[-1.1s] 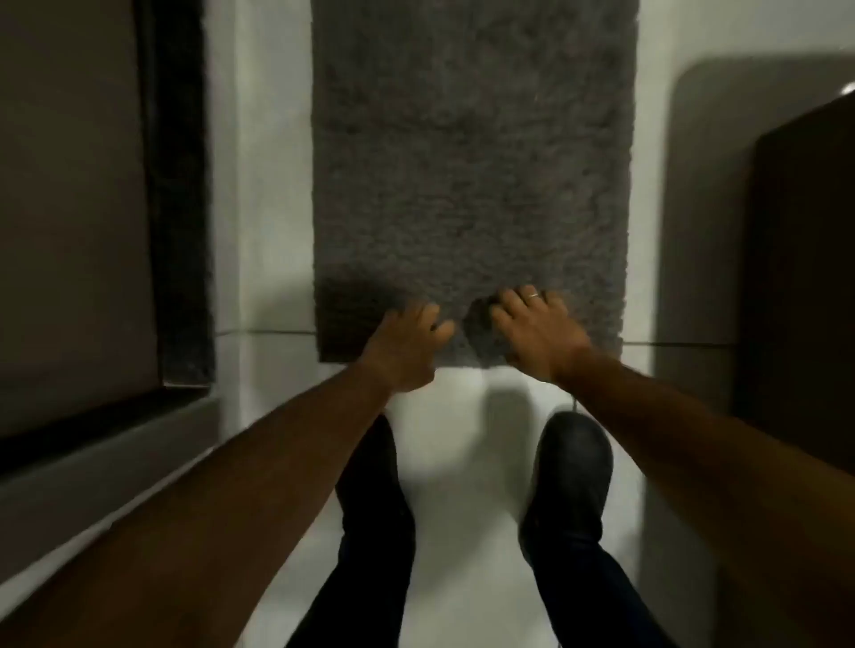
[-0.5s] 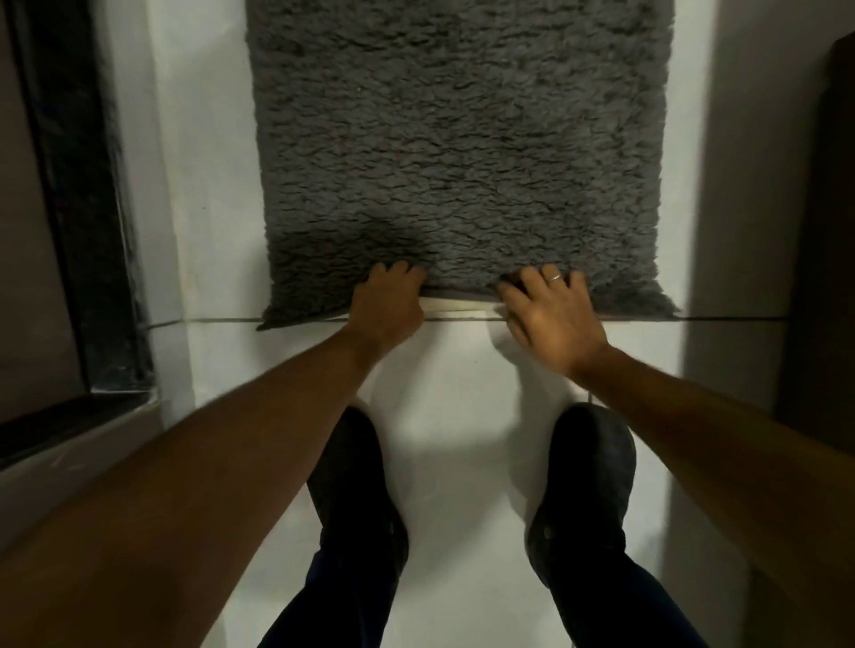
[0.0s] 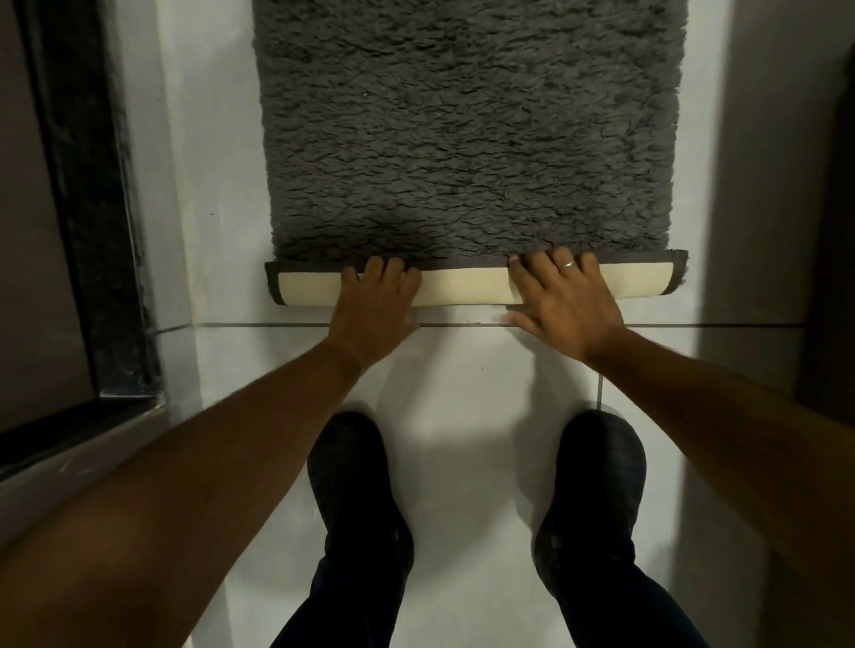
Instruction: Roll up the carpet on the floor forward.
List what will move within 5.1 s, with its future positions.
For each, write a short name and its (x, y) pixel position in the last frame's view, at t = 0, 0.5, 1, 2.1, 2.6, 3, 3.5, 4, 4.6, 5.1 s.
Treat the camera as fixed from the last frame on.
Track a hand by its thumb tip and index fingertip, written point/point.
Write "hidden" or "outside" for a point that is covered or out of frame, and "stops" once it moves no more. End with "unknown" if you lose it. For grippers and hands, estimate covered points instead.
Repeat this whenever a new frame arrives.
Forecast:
gray shaggy carpet with cream backing: (472, 140) (464, 146) (464, 150) (456, 137) (466, 179) (468, 166) (453, 227) (453, 208) (457, 322) (451, 338)
left hand: (410, 320)/(399, 279) (395, 331)/(402, 303) (409, 301)/(393, 257) (417, 304)/(401, 229) (417, 341)/(399, 295) (409, 328)/(394, 249) (409, 349)/(398, 284) (407, 306)/(381, 233) (395, 352)/(395, 243) (398, 388)/(395, 308)
right hand: (517, 307)/(529, 261) (519, 324)/(515, 293) (508, 292)/(529, 255) (518, 281)/(519, 223) (514, 333)/(528, 292) (493, 298)/(536, 244) (499, 335)/(525, 277) (503, 295)/(519, 202) (502, 342)/(508, 263) (492, 348)/(475, 259)

